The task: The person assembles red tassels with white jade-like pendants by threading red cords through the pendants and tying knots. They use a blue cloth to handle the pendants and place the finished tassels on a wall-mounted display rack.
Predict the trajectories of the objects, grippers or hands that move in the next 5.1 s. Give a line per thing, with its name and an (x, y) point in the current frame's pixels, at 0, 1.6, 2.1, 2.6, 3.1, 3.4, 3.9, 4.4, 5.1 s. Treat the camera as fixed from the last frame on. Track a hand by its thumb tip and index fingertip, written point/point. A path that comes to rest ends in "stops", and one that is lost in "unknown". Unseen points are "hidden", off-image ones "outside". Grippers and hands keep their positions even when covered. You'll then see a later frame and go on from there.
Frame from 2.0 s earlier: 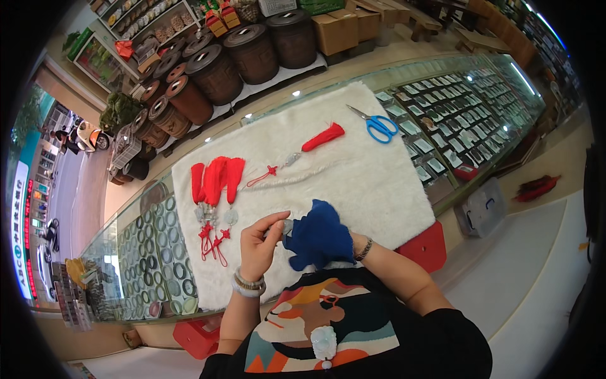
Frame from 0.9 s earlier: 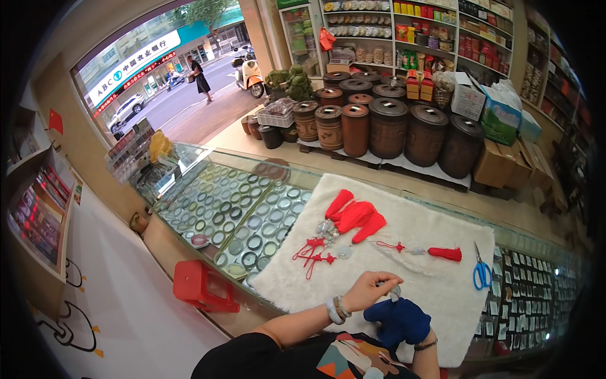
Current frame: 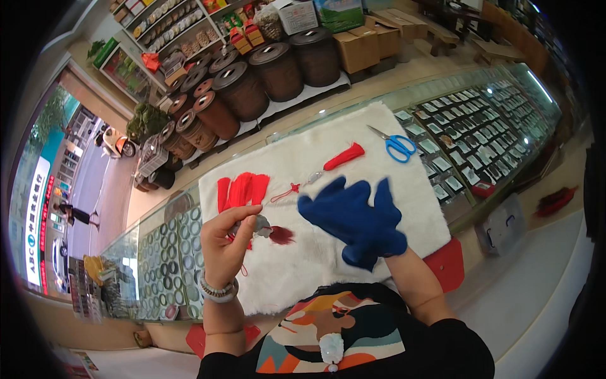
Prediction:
blue cloth glove: (358, 220) (372, 190) (354, 195) (328, 220) (366, 245) (374, 246) (399, 231) (420, 242) (404, 236)
red tassel with round jade pendant: (266, 228) (247, 195) (275, 196) (289, 193) (253, 180) (241, 177) (248, 212) stops
left hand: (252, 219)/(255, 210) (223, 178)/(230, 173) (254, 177)/(263, 173) (276, 177)/(281, 173) (232, 170)/(238, 168) (232, 170)/(234, 169) (252, 225)/(247, 222) (299, 187)/(294, 180) (299, 196)/(301, 204)
right hand: (331, 228)/(323, 207) (346, 184)/(351, 183) (345, 178)/(324, 160) (291, 218)/(294, 218) (352, 270)/(348, 252) (366, 254)/(360, 240) (390, 264)/(376, 216) (424, 280)/(382, 228) (372, 247)/(377, 233)

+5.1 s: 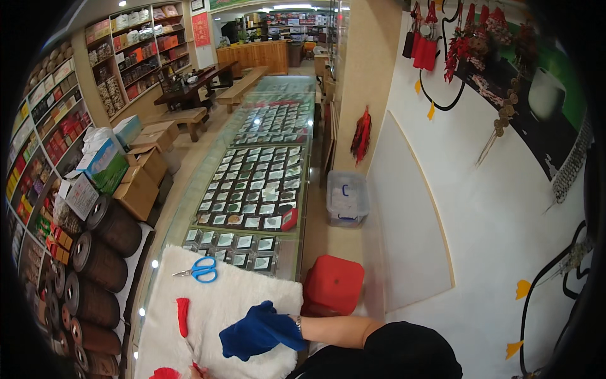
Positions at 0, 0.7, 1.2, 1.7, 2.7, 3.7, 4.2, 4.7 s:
blue cloth glove: (259, 332) (243, 336) (241, 338) (241, 338) (243, 339) (243, 341) (251, 337) (252, 337)
red tassel with oblong jade pendant: (187, 343) (202, 345) (203, 348) (203, 350) (204, 349) (199, 349) (208, 348) (210, 348)
left hand: (191, 364)/(198, 367) (221, 358)/(221, 351) (227, 356)/(223, 349) (230, 362)/(211, 352) (224, 361)/(220, 355) (239, 361)/(231, 355) (230, 354)/(229, 344) (230, 351)/(226, 341)
right hand: (250, 360)/(243, 349) (224, 361)/(227, 358) (223, 355)/(227, 355) (225, 352)/(229, 352) (227, 349)/(229, 351) (225, 351)/(226, 354) (234, 348)/(233, 349) (234, 345)/(232, 347)

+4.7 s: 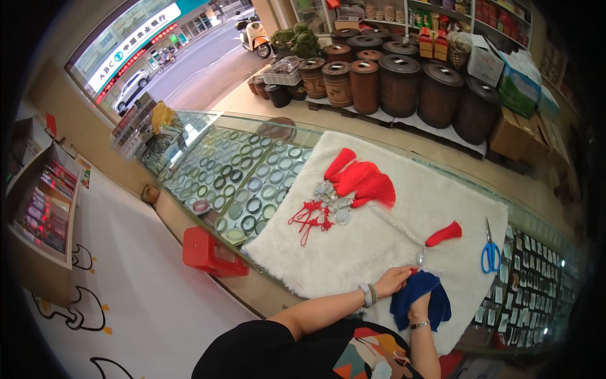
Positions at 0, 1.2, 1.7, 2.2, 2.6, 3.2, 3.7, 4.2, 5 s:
blue cloth glove: (420, 298) (420, 299) (420, 296) (419, 301) (419, 298) (419, 298) (420, 299) (420, 298) (430, 289)
red tassel with oblong jade pendant: (421, 255) (422, 258) (421, 258) (419, 261) (418, 261) (419, 261) (420, 260) (421, 261) (416, 269)
left hand: (410, 270)/(418, 266) (409, 278)/(411, 273) (408, 277)/(409, 279) (402, 279)/(405, 281) (402, 281)/(405, 282) (402, 280)/(405, 282) (396, 290)/(397, 293) (408, 280)/(410, 284) (417, 283)/(420, 284)
right hand: (414, 276)/(413, 272) (422, 277)/(416, 274) (416, 276)/(413, 275) (411, 288)/(413, 285) (412, 283)/(410, 279) (412, 284)/(412, 282) (408, 283)/(410, 280) (414, 283)/(415, 283) (413, 287)/(415, 280)

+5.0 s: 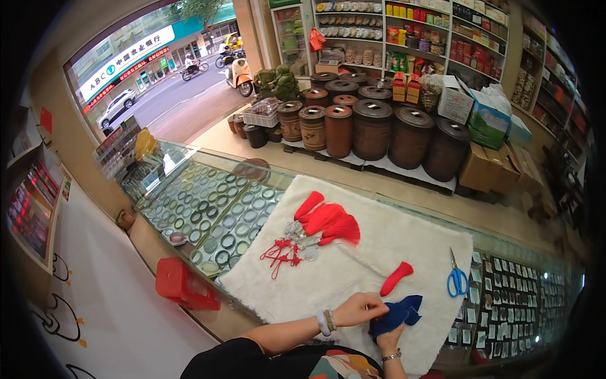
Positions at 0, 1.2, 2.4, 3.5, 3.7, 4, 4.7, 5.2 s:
blue cloth glove: (397, 316) (399, 320) (397, 317) (402, 317) (414, 318) (419, 312) (412, 300) (415, 300)
red tassel with oblong jade pendant: (382, 298) (383, 303) (377, 305) (376, 309) (377, 314) (395, 301) (424, 271) (429, 272)
left hand: (383, 309)/(387, 311) (391, 314)/(390, 308) (385, 312)/(385, 312) (380, 317)/(383, 316) (377, 318)/(380, 316) (396, 295)/(403, 291) (429, 268)/(438, 262) (430, 274)/(437, 269)
right hand: (380, 314)/(382, 308) (393, 317)/(398, 309) (393, 314)/(398, 309) (400, 314)/(398, 308) (434, 310)/(428, 299) (415, 310)/(417, 294) (410, 291)/(416, 267) (426, 282)/(423, 270)

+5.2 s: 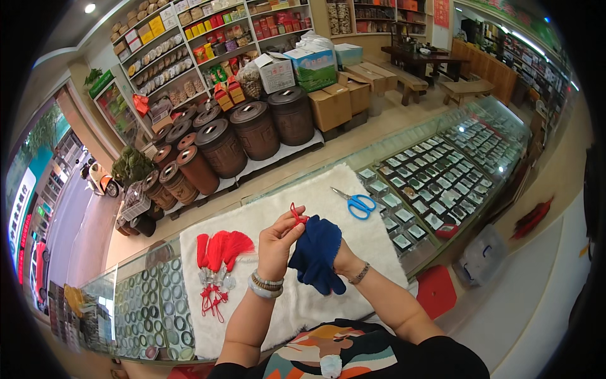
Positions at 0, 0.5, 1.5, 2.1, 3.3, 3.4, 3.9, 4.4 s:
blue cloth glove: (317, 253) (322, 260) (323, 254) (321, 253) (323, 267) (324, 269) (321, 269) (319, 267)
red tassel with oblong jade pendant: (304, 226) (309, 239) (310, 240) (304, 234) (307, 247) (310, 254) (307, 246) (303, 245)
right hand: (311, 234)/(303, 228) (319, 245)/(310, 241) (316, 236)/(309, 237) (307, 246)/(301, 243) (314, 256)/(309, 252) (315, 256)/(309, 253) (314, 253)/(303, 259) (307, 261)/(304, 255)

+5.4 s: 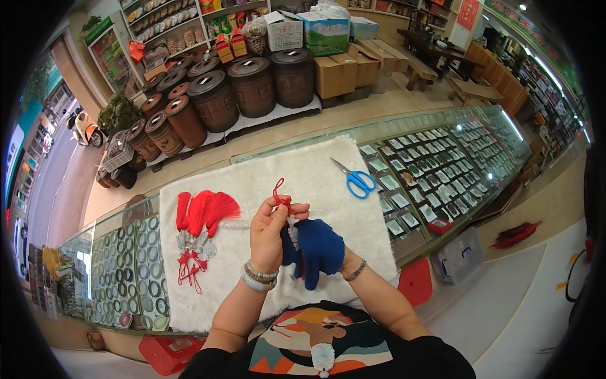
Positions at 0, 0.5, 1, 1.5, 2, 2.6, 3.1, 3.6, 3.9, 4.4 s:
blue cloth glove: (314, 249) (309, 247) (307, 252) (309, 267) (338, 268) (304, 257) (330, 267) (286, 249) (317, 270) (371, 209)
red tassel with oblong jade pendant: (294, 232) (288, 223) (284, 228) (266, 235) (245, 220) (272, 233) (234, 215) (252, 220) (233, 239) (194, 245)
left hand: (282, 204)/(290, 198) (275, 202)/(283, 198) (268, 198)/(280, 198) (236, 190)/(245, 189) (213, 169)/(228, 160) (240, 176)/(257, 172) (194, 157)/(211, 146) (217, 181)/(237, 174) (175, 200)/(186, 185) (176, 227)/(185, 224)
right hand: (292, 253)/(291, 243) (292, 257)/(291, 247) (292, 254)/(294, 249) (294, 274)/(291, 268) (320, 285)/(310, 256) (273, 264)/(276, 257) (300, 269)/(297, 254) (252, 244)/(257, 241) (299, 281)/(305, 279) (367, 225)/(371, 216)

